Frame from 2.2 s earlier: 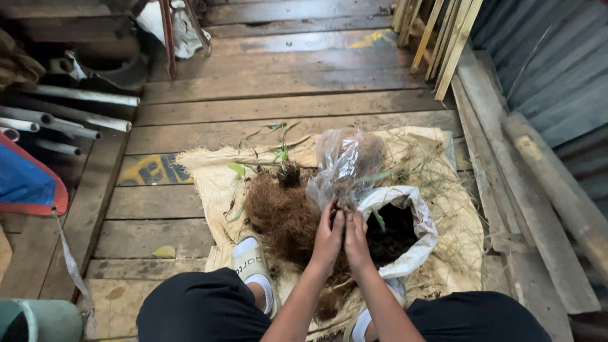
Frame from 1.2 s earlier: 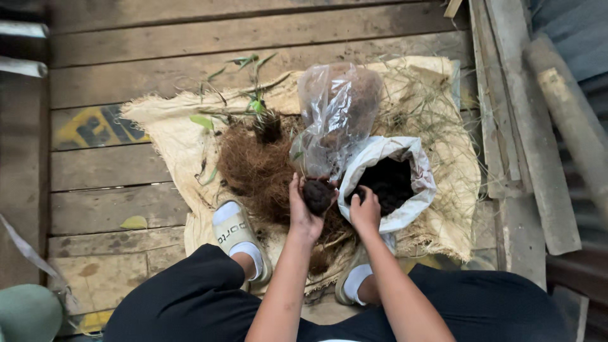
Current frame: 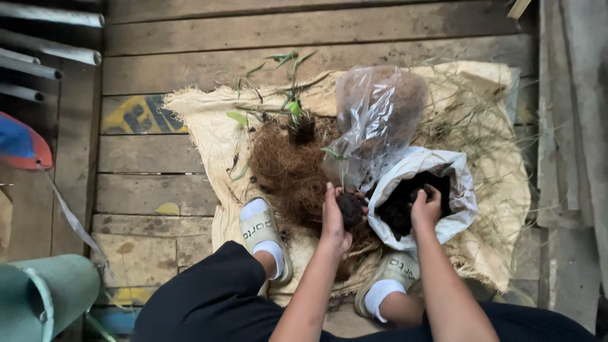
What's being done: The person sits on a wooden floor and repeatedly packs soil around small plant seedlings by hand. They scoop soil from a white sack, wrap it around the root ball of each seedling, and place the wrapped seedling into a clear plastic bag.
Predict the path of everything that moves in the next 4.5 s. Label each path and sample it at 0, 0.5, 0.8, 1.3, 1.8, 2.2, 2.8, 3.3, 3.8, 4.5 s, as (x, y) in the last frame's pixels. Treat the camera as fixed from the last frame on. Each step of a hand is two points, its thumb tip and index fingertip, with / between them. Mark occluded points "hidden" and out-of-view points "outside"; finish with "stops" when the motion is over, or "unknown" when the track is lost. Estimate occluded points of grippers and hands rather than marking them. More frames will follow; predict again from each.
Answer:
seedling with dark soil ball: (350, 209) (348, 217) (343, 219) (343, 222) (339, 225) (343, 211) (336, 218) (339, 223) (350, 220) (364, 221)
left hand: (327, 184)/(348, 192) (319, 189)/(349, 199) (318, 193)/(342, 201) (318, 195)/(344, 203) (310, 197)/(339, 205) (318, 190)/(343, 192) (316, 193)/(336, 194) (319, 197)/(339, 198) (339, 202)/(351, 199) (354, 210)/(362, 199)
right hand: (422, 189)/(424, 187) (430, 184)/(415, 196) (412, 196)/(409, 202) (422, 195)/(408, 203) (437, 175)/(421, 187) (368, 220)/(365, 203) (340, 258)/(344, 209) (356, 274)/(357, 216) (357, 227)/(364, 210) (387, 212)/(364, 190)

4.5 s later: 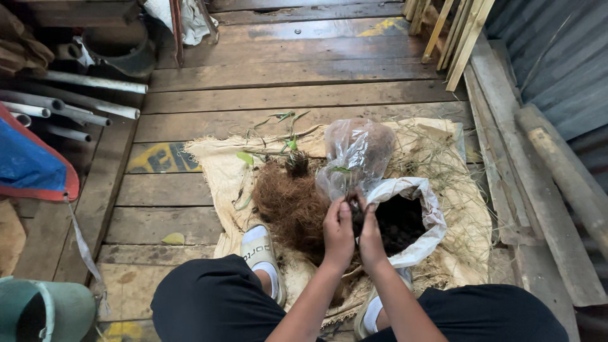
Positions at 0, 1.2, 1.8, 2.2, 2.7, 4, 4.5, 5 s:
seedling with dark soil ball: (355, 216) (353, 217) (354, 216) (351, 215) (347, 216) (351, 227) (358, 226) (349, 226)
left hand: (347, 203)/(353, 199) (342, 207)/(342, 192) (341, 198)/(348, 191) (331, 200)/(349, 192) (334, 201)/(348, 207) (328, 209)/(346, 191) (333, 212)/(365, 203) (324, 211)/(350, 210)
right hand: (374, 205)/(354, 193) (352, 216)/(349, 209) (369, 206)/(357, 199) (371, 214)/(362, 193) (360, 219)/(353, 192) (374, 222)/(359, 195) (384, 226)/(381, 189) (375, 227)/(373, 190)

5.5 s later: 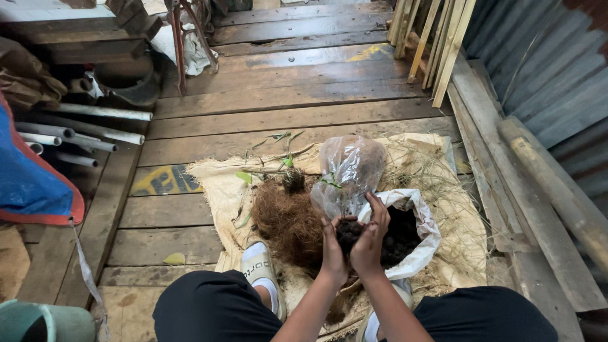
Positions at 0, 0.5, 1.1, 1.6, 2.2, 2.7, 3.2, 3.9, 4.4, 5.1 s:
seedling with dark soil ball: (348, 234) (350, 236) (354, 236) (353, 234) (351, 234) (348, 234) (333, 228) (354, 227) (355, 226) (348, 225)
left hand: (322, 220)/(353, 221) (336, 218)/(352, 227) (343, 220)/(357, 227) (336, 217)/(354, 222) (332, 216)/(352, 222) (327, 222)/(351, 218) (290, 223)/(296, 201) (303, 215)/(324, 199) (314, 214)/(329, 201) (319, 211)/(333, 199)
right hand: (373, 223)/(368, 195) (369, 230)/(361, 200) (369, 226)/(363, 201) (373, 227)/(363, 199) (371, 226)/(359, 199) (370, 218)/(360, 200) (324, 228)/(327, 213) (351, 218)/(353, 211) (345, 223)/(349, 215) (339, 221)/(341, 217)

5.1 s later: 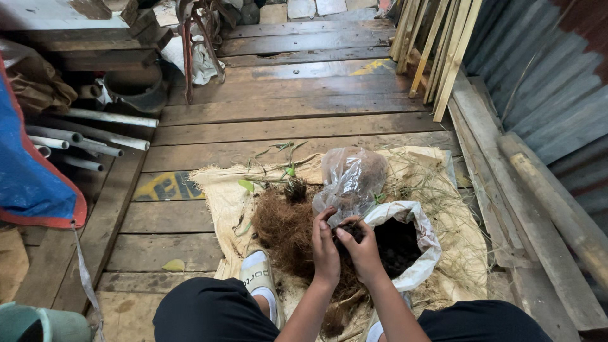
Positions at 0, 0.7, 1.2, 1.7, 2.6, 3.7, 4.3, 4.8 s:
seedling with dark soil ball: (349, 236) (351, 242) (352, 246) (353, 249) (353, 248) (353, 248) (354, 249) (347, 248)
left hand: (320, 221)/(334, 210) (327, 226)/(352, 222) (341, 225)/(349, 232) (346, 228)/(352, 235) (354, 234)/(355, 238) (353, 236)/(357, 234) (353, 237)/(355, 240) (341, 230)/(342, 235)
right hand: (340, 232)/(342, 227) (381, 230)/(369, 211) (383, 231)/(367, 212) (386, 231)/(371, 213) (387, 231)/(368, 215) (387, 231)/(370, 214) (388, 240)/(372, 215) (397, 233)/(372, 210)

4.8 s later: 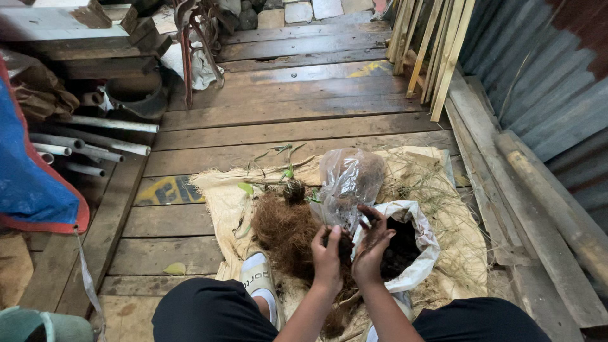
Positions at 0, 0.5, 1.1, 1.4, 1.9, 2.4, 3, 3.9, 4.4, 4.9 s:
seedling with dark soil ball: (345, 247) (351, 252) (348, 255) (336, 248) (330, 244) (361, 224) (334, 217) (353, 230) (357, 227) (352, 224)
left hand: (338, 229)/(339, 235) (348, 237)/(353, 238) (334, 246)/(345, 242) (311, 249)/(328, 232) (281, 238)/(289, 216) (308, 222)/(319, 210) (336, 224)/(323, 204) (355, 239)/(343, 219) (363, 244)/(342, 215) (358, 241)/(339, 216)
right hand: (394, 232)/(369, 209) (395, 230)/(371, 210) (376, 224)/(346, 209) (360, 226)/(327, 219) (326, 247)/(322, 224) (359, 217)/(360, 210) (373, 212)/(352, 196) (367, 216)/(354, 210) (372, 212)/(360, 199) (373, 211)/(354, 196)

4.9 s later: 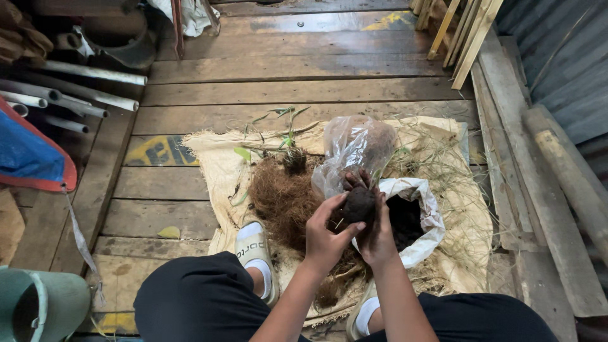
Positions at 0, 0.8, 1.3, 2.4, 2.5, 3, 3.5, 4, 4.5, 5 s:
seedling with dark soil ball: (358, 205) (358, 206) (371, 210) (365, 212) (367, 213) (353, 217) (327, 207) (330, 216) (326, 212) (323, 219)
left hand: (364, 225)/(344, 196) (359, 224)/(347, 202) (368, 228)/(356, 211) (346, 221)/(341, 207) (329, 204)/(332, 194) (338, 199)/(353, 194) (308, 195)/(322, 191) (318, 194)/(323, 202) (316, 193)/(317, 190) (311, 196)/(317, 202)
right hand: (383, 193)/(362, 174) (379, 196)/(360, 188) (398, 195)/(371, 193) (375, 204)/(372, 195) (362, 204)/(367, 196) (383, 192)/(388, 180) (325, 220)/(338, 209) (329, 222)/(337, 217) (335, 213)/(339, 203) (329, 223)/(329, 214)

